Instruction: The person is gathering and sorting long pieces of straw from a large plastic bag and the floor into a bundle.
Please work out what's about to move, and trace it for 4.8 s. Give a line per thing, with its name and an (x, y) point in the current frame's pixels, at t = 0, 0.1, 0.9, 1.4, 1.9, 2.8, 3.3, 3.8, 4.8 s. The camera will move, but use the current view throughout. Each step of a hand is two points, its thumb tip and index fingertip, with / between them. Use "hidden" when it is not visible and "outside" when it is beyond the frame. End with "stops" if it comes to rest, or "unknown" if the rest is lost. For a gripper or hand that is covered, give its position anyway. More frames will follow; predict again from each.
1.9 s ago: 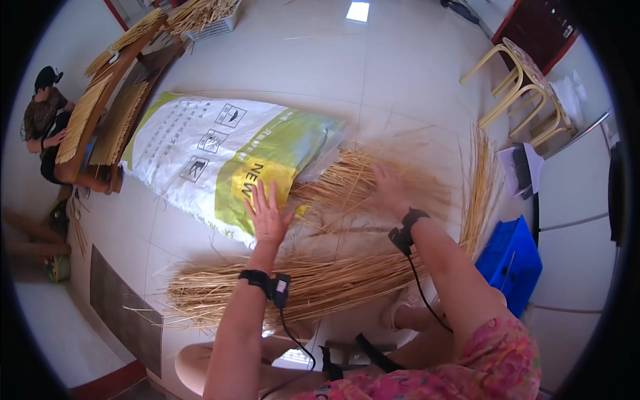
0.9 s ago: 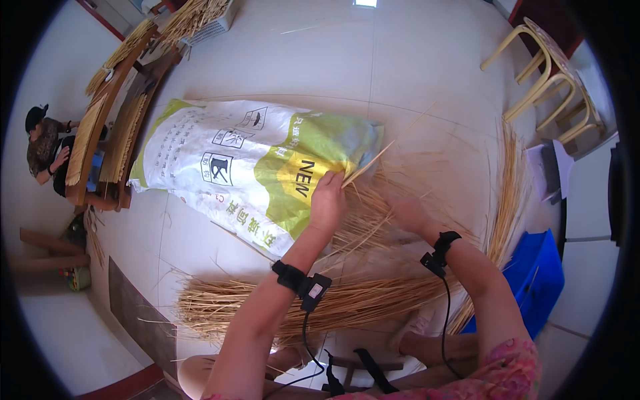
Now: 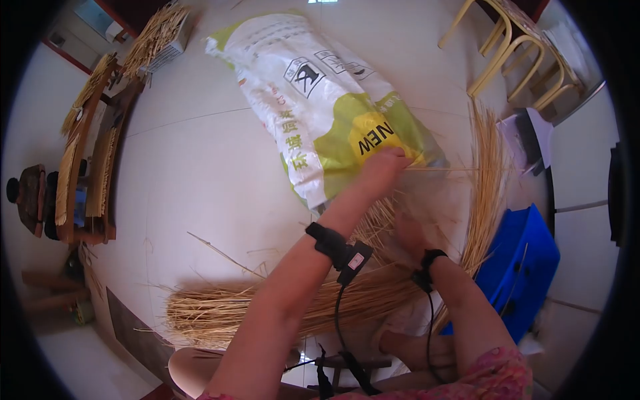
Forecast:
large straw bundle: (305, 308) (305, 308) (305, 308) (293, 304) (300, 303) (248, 306) stops
left hand: (401, 169)/(409, 162) (392, 175)/(400, 168) (190, 326)/(194, 306) (243, 358)/(239, 340) (254, 365)/(252, 344) outside outside/(287, 399) (275, 399)/(279, 397) outside
right hand: (398, 225)/(398, 210) (396, 228)/(396, 212) (352, 307)/(358, 296) (343, 323)/(342, 320) (342, 321)/(342, 316) (349, 390)/(354, 384) (360, 385)/(355, 383) (364, 374)/(366, 372) (315, 288)/(308, 263)

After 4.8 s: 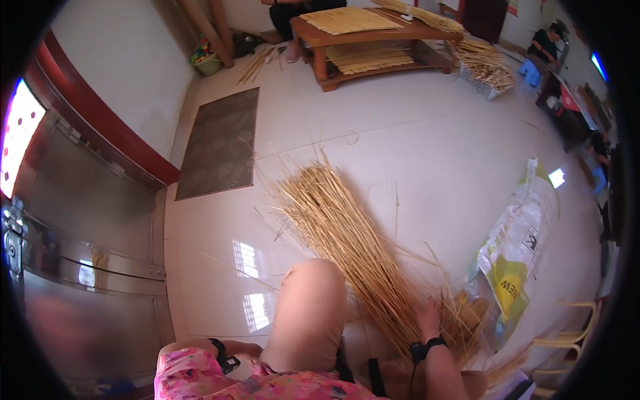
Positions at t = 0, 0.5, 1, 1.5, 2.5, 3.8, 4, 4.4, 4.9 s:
large straw bundle: (355, 255) (355, 255) (355, 255) (355, 255) (355, 255) (342, 263) (341, 240) (338, 199) (303, 198)
dark leaf-patterned doormat: (220, 143) (220, 143) (221, 147) (202, 142) (218, 322) (222, 341) stops
left hand: (266, 355)/(268, 359) (219, 213)/(220, 212) (246, 183)/(240, 180) (163, 182)/(162, 184) (187, 322)/(189, 323) (326, 250)/(328, 258) (328, 221)/(332, 229) (324, 180)/(298, 189) (309, 190)/(309, 196)
right hand: (415, 310)/(431, 296) (418, 287)/(429, 274) (406, 287)/(416, 273) (423, 271)/(429, 262) (401, 321)/(426, 291) (383, 310)/(385, 297) (384, 286)/(383, 273) (372, 239)/(373, 225) (325, 211)/(328, 196)

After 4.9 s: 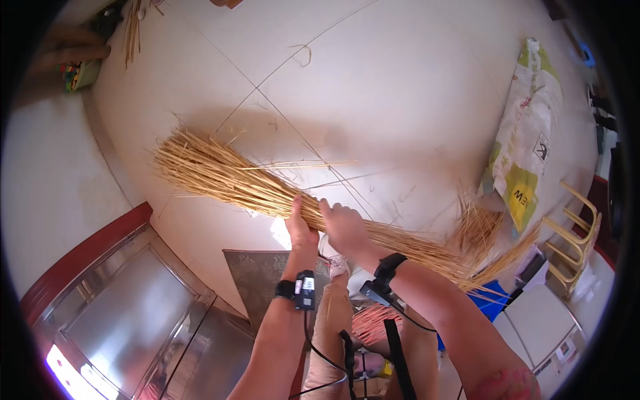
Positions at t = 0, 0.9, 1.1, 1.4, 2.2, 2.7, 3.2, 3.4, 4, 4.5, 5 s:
white and green plastic sack of straw: (524, 140) (524, 140) (524, 140) (524, 140) (524, 140) (524, 140) (524, 140) (524, 140) (524, 140) (512, 151) (498, 122)
large straw bundle: (295, 205) (360, 172) (386, 159) (382, 164) (270, 129) (256, 139) (267, 136) stops
thin straw bundle: (508, 258) (508, 258) (508, 258) (508, 258) (508, 258) (508, 258) (508, 258) (508, 258) (508, 258) (508, 258) (493, 270)
left hand: (298, 197)/(301, 197) (403, 194)/(387, 201) (445, 197)/(430, 198) (405, 189)/(384, 169) (246, 26)/(242, 28) (203, 74)/(206, 75) (332, 52)/(334, 53) (448, 140)/(443, 133) (509, 233)/(521, 225) (507, 217)/(517, 212) (506, 191)/(507, 193)
right hand: (332, 225)/(327, 204) (412, 283)/(418, 241) (439, 275)/(443, 243) (425, 269)/(425, 242) (210, 212)/(240, 207) (182, 212)/(190, 214) (282, 336)/(286, 332) (324, 348)/(324, 346) (414, 324)/(412, 327) (469, 283)/(469, 296) (465, 270)/(463, 275)

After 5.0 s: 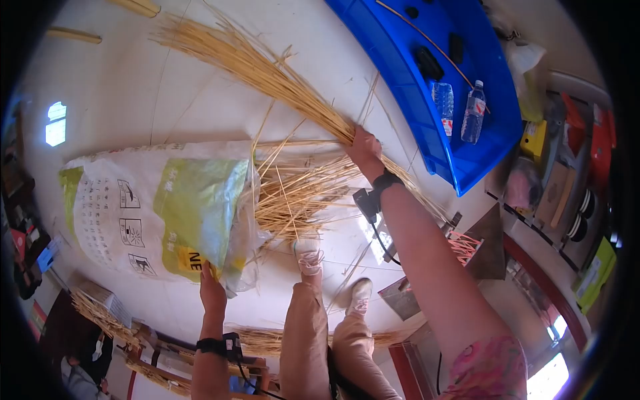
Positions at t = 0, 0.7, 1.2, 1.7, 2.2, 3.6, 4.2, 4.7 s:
white and green plastic sack of straw: (158, 215) (153, 225) (122, 214) stops
thin straw bundle: (305, 100) hidden hidden hidden (412, 354) outside outside outside
folding stool with red woven seat: (455, 248) (455, 248) (455, 248) (455, 248) (455, 248) outside outside (327, 393)
left hand: (213, 283)/(206, 262) (274, 306)/(228, 295) (424, 324)/(423, 305) (346, 342)/(347, 306) (423, 257)/(444, 245) outside outside outside
right hand: (343, 144)/(355, 127) (456, 277)/(467, 265) (500, 375)/(515, 369) (478, 395)/(483, 394) (373, 397)/(374, 397) outside outside outside

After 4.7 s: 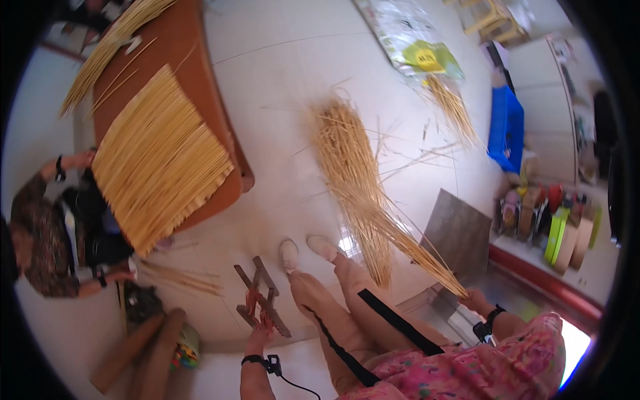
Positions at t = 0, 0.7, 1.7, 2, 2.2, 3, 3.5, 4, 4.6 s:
large straw bundle: (355, 185) (355, 185) (355, 185) (352, 215) (355, 214) (347, 233) (356, 267) stops
thin straw bundle: (415, 250) (427, 207) (402, 313) (384, 321) (389, 318) (382, 316) (389, 319) (396, 315) (396, 315)
folding stool with red woven seat: (260, 298) (264, 276) (293, 298) (293, 298) (293, 298) (293, 298) (293, 298) (297, 302) (301, 306)
left hand: (272, 332)/(267, 327) (252, 277)/(251, 270) (387, 210)/(398, 198) (395, 220)/(400, 207) (392, 227)/(392, 217) (366, 242)/(376, 236) (396, 259)/(393, 252) (421, 251)/(419, 241) (402, 240)/(399, 229)
right hand: (459, 302)/(461, 298) (419, 276)/(422, 278) (367, 328)/(365, 331) (343, 335)/(340, 337) (346, 331)/(344, 333) (335, 324)/(332, 325) (349, 329)/(351, 329) (375, 277)/(375, 272) (282, 301)/(275, 302)

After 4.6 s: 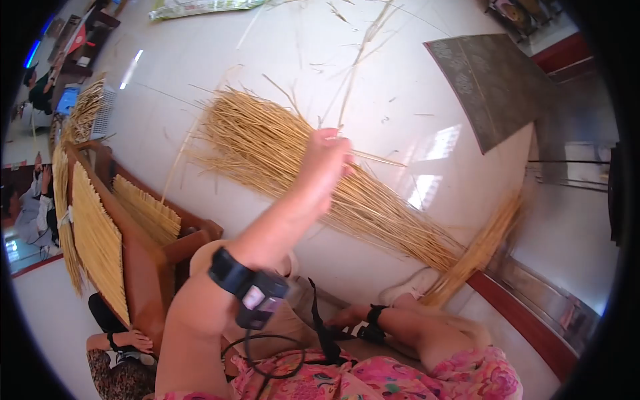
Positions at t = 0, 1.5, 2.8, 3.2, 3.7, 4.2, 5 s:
large straw bundle: (325, 185) (338, 182) (396, 196) (379, 194) (351, 181) (358, 172) (295, 193)
thin straw bundle: (478, 250) (478, 250) (489, 258) (487, 253) (483, 277) (450, 285) (453, 297)
folding stool with red woven seat: (345, 325) (339, 303) stops
left hand: (351, 143)/(340, 133) (350, 238)/(354, 221) (394, 214)/(410, 171) (386, 213)/(403, 191) (357, 192)/(371, 180) (376, 193)/(392, 171) (385, 244)/(384, 223)
right hand: (330, 326)/(327, 329) (393, 221)/(389, 202) (455, 271)/(477, 259) (440, 284)/(460, 285) (429, 320)/(434, 321) (413, 329)/(416, 328) (398, 206)/(402, 189)

